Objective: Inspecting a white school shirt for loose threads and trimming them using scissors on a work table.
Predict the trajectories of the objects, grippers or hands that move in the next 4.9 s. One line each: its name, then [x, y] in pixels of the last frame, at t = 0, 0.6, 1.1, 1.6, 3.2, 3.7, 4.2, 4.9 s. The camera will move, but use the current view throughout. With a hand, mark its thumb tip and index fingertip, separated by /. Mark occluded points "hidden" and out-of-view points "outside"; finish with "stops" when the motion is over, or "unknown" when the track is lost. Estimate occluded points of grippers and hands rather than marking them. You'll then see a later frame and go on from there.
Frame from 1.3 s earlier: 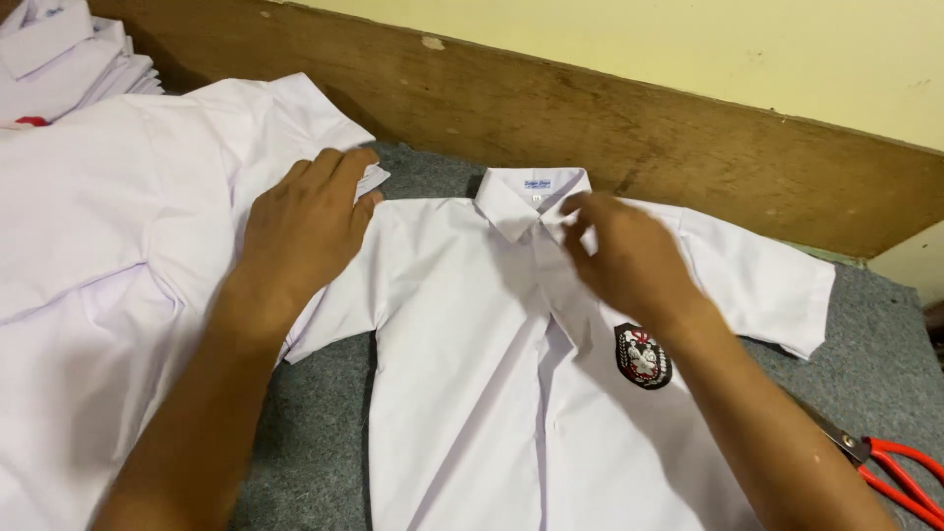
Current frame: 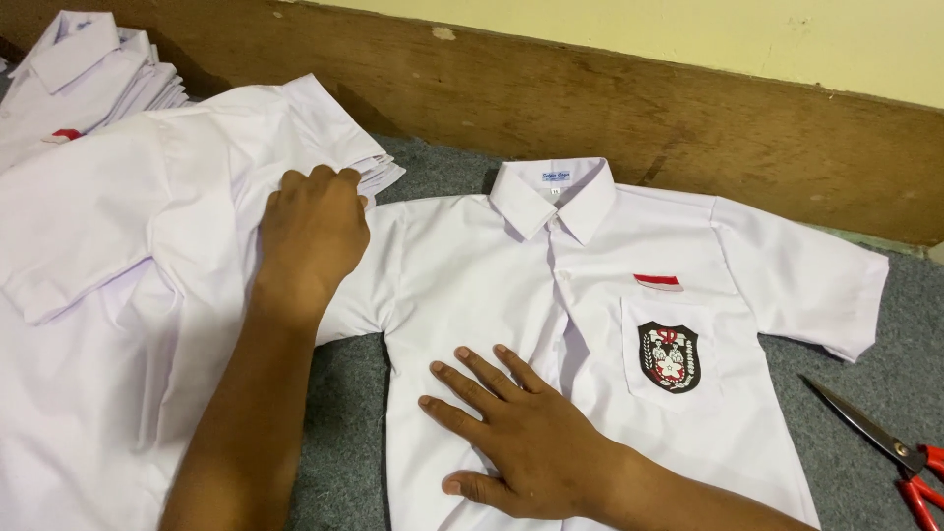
white school shirt with badge: [578, 354] [578, 354] [579, 346] [581, 349] [581, 349] [581, 349] [573, 351] [555, 358]
left hand: [350, 206]/[350, 201] [344, 200]/[366, 147] [363, 237]/[359, 245] [359, 197]/[371, 166] unknown
right hand: [445, 485]/[423, 404] [445, 485]/[420, 407] [441, 485]/[421, 406] [442, 484]/[422, 405] [464, 445]/[449, 388] [479, 417]/[453, 374] [402, 374]/[390, 373] [458, 368]/[418, 323]

